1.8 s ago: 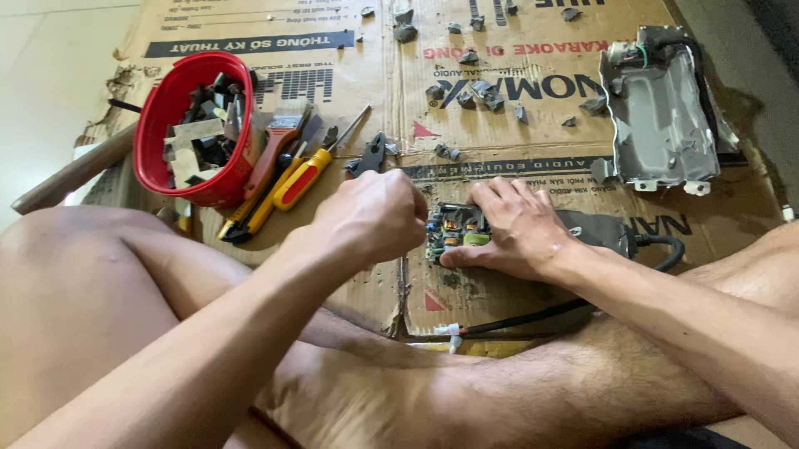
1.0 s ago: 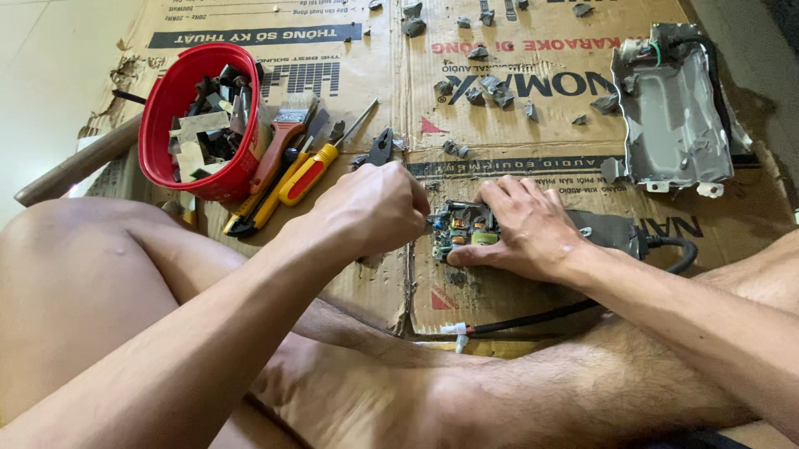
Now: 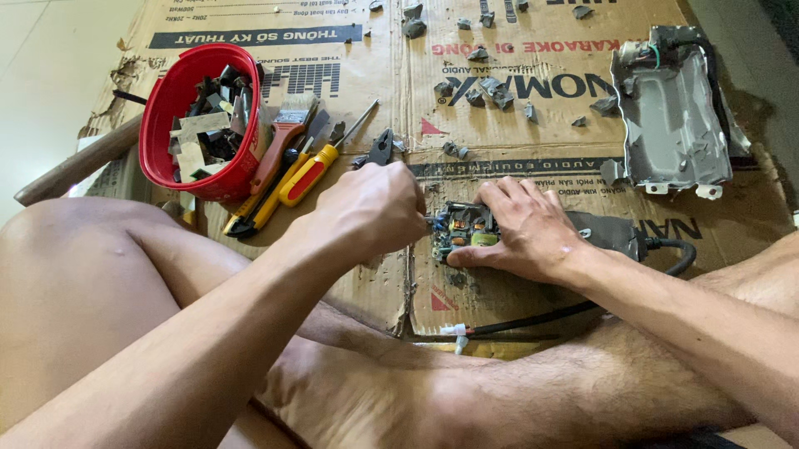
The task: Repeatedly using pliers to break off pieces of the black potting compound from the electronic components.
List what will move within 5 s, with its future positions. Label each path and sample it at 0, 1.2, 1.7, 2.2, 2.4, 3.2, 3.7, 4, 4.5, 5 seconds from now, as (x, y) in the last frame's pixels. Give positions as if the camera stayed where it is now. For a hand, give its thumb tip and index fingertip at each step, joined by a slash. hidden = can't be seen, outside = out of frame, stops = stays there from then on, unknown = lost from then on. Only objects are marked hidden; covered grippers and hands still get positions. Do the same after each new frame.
flat screwdriver with amber handle: (427, 218) hidden hidden (418, 200) (407, 203) (424, 252) (404, 240) (423, 237) (430, 234) (436, 231)
left hand: (423, 223)/(415, 231) (434, 217)/(416, 224) (443, 234)/(437, 243) (422, 209)/(427, 221) (418, 214)/(412, 223) (427, 282)/(409, 269) (404, 250)/(398, 248) (417, 246)/(415, 253) (430, 251)/(431, 264) (437, 240)/(434, 240)
right hand: (449, 257)/(478, 204) (449, 259)/(477, 205) (465, 262)/(480, 207) (465, 249)/(480, 207) (448, 251)/(479, 203) (445, 196)/(465, 179) (452, 199)/(469, 187) (456, 229)/(491, 197) (463, 255)/(485, 199) (472, 252)/(485, 194)

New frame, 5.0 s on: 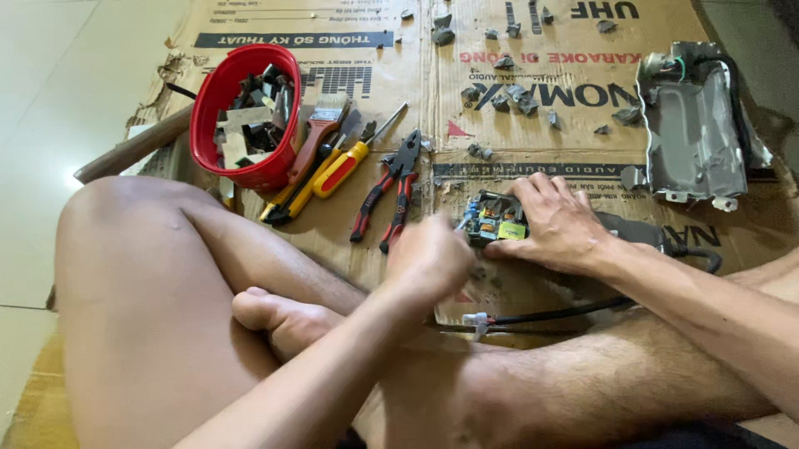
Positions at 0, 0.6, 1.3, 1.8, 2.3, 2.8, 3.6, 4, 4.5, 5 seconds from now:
potted circuit board with black cable: (516, 222) (516, 223) (516, 224) (515, 223) (517, 223) (516, 223) (516, 222) (517, 220) (514, 220) (512, 244)
flat screwdriver with amber handle: (459, 226) (450, 229) (454, 235) (453, 236) (452, 230) (455, 228) (459, 225) (459, 224) (450, 224) (441, 224)
left hand: (461, 234)/(456, 235) (449, 238)/(454, 251) (445, 241)/(448, 257) (448, 271)/(446, 270) (443, 238)/(450, 257) (453, 244)/(446, 258) (461, 235)/(466, 251) (446, 221)/(466, 240) (449, 237)/(450, 245) (437, 233)/(431, 241)
right hand: (492, 248)/(507, 194) (483, 249)/(509, 196) (485, 250)/(509, 196) (481, 249)/(508, 193) (483, 249)/(508, 194) (482, 248)/(509, 195) (482, 247)/(509, 195) (492, 237)/(513, 191) (498, 240)/(504, 194) (497, 270)/(496, 213)

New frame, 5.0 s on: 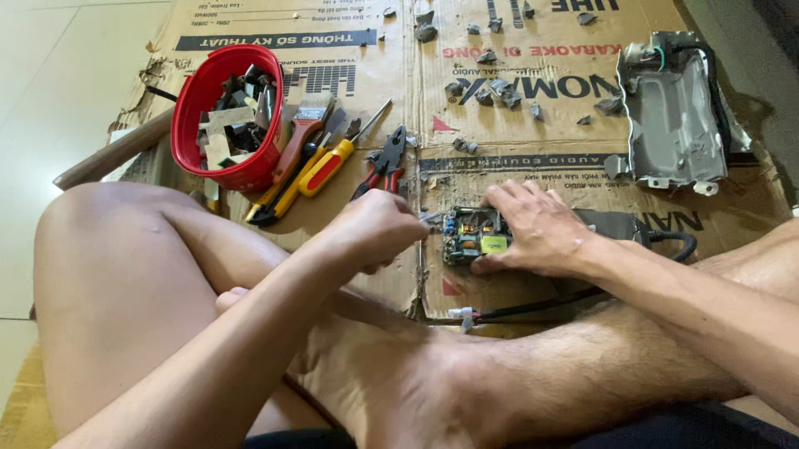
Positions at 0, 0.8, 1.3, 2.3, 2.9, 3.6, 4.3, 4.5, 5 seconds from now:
potted circuit board with black cable: (499, 237) (499, 237) (498, 238) (501, 233) (499, 233) (499, 231) (505, 225) (507, 224) (531, 183)
flat screwdriver with amber handle: (427, 220) (432, 222) (431, 224) (444, 230) hidden hidden (419, 211) (424, 223) (404, 250)
left hand: (423, 228)/(417, 236) (426, 226)/(429, 228) (422, 222)/(425, 224) (441, 242)/(447, 240) (412, 234)/(424, 236) (437, 241)/(446, 247) (420, 223)/(422, 226) (422, 234)/(418, 234) (357, 172)/(335, 146)
right hand: (485, 263)/(482, 207) (473, 272)/(482, 211) (474, 268)/(481, 211) (473, 259)/(488, 205) (476, 257)/(483, 202) (468, 265)/(486, 206) (487, 257)/(500, 199) (497, 256)/(511, 197) (511, 216)/(553, 170)

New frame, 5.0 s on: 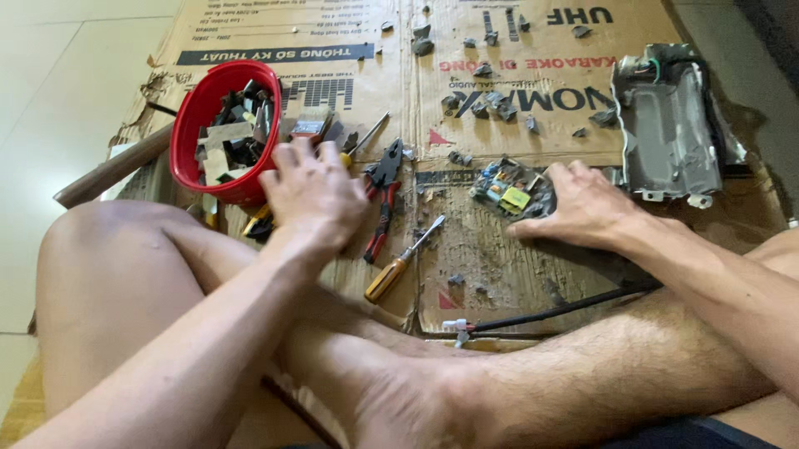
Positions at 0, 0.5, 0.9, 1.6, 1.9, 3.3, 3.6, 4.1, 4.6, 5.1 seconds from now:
potted circuit board with black cable: (527, 195) (516, 209) (526, 189) (525, 193) (525, 187) (538, 177) (539, 178) (537, 180) (544, 172) (633, 128)
flat screwdriver with amber handle: (401, 262) (401, 262) (401, 262) (401, 262) hidden (397, 262) (408, 233) (422, 172) (423, 121) (443, 83)
paintbrush with red-brown handle: (307, 135) (342, 118) (457, 188) (426, 185) (443, 183) (405, 258) (430, 148) (404, 108) (413, 147) (509, 154)
left hand: (354, 185)/(332, 160) (343, 169)/(358, 129) (420, 237)/(461, 191) (411, 243)/(424, 204) (417, 238)/(449, 200) (385, 245)/(399, 247) (410, 155)/(412, 158) (390, 130)/(399, 138) (397, 146)/(395, 150) (490, 158)/(494, 155)
right hand: (507, 228)/(548, 182) (503, 248)/(536, 188) (505, 223)/(551, 171) (515, 232)/(544, 174) (518, 224)/(544, 170) (522, 214)/(560, 160) (521, 215)/(561, 160) (517, 218)/(554, 163) (517, 208)/(563, 156) (589, 157)/(660, 130)

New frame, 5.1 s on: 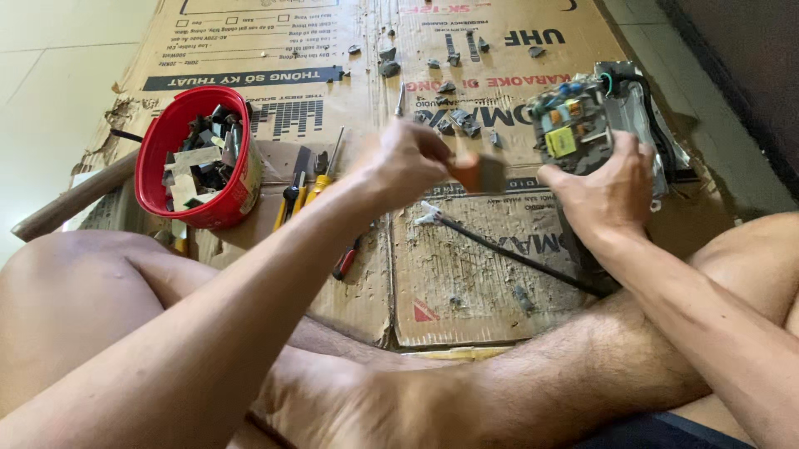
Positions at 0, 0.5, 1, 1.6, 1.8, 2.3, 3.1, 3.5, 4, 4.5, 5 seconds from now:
potted circuit board with black cable: (581, 140) (552, 148) (509, 182) (471, 234) (475, 231) (475, 232) (464, 241) (479, 237) (483, 235) (464, 231) (474, 242)
flat screwdriver with amber handle: (401, 105) (400, 103) (400, 109) (270, 170) stops
paintbrush with red-brown handle: (464, 170) (429, 111) (427, 121) (362, 195) (386, 221) (387, 231) (318, 185) (320, 179) (312, 184) stops
red and black pliers: (347, 256) (347, 256) (347, 256) (347, 256) (347, 256) (347, 256) (347, 256) (347, 256) (355, 208) (355, 217) (375, 235)
left hand: (451, 174)/(455, 170) (423, 143)/(400, 125) (405, 140)/(397, 147) (351, 218)/(358, 220) (358, 224)/(360, 223) (357, 238)/(361, 239) (333, 231)/(314, 225) (323, 242)/(311, 219) (362, 235)/(329, 209) (332, 230)/(330, 228) (338, 238)/(353, 204)
right hand: (543, 168)/(605, 140) (531, 186)/(582, 143) (491, 214)/(523, 158) (469, 262)/(471, 205) (471, 257)/(475, 198) (465, 257)/(477, 201) (414, 224)/(423, 205) (417, 224)/(430, 211) (411, 228)/(431, 209) (435, 266)/(452, 200) (451, 281)/(450, 215)

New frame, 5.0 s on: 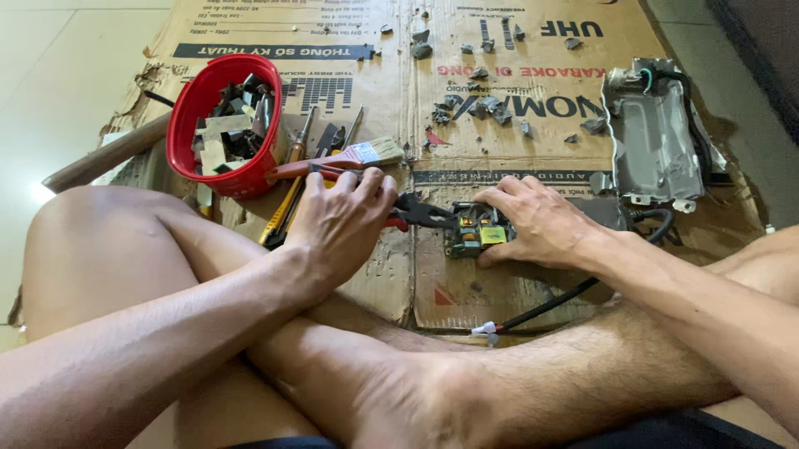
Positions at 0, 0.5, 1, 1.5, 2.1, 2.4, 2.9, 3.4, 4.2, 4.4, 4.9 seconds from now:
potted circuit board with black cable: (501, 229) (500, 229) (501, 231) (499, 228) (500, 225) (498, 225) (534, 219) (540, 214) (543, 217) (540, 217) (502, 230)
red and black pliers: (403, 213) (412, 213) (425, 220) (422, 238) (425, 246) (417, 235) (411, 235) (405, 231) (402, 236) (399, 236) (397, 252)
left hand: (367, 212)/(384, 180) (371, 218)/(402, 178) (374, 228)/(386, 195) (396, 242)/(397, 246) (401, 278)/(391, 280) (410, 272)/(403, 274) (393, 275)/(381, 246) (382, 268)/(379, 244) (381, 239)/(383, 232) (377, 242)/(379, 236) (367, 253)/(370, 240)
right hand: (475, 266)/(478, 201) (470, 265)/(477, 200) (473, 262)/(476, 198) (471, 260)/(477, 197) (466, 259)/(477, 195) (472, 254)/(478, 194) (441, 235)/(443, 209) (450, 235)/(443, 206) (456, 229)/(450, 210) (458, 222)/(446, 203) (473, 259)/(489, 196)

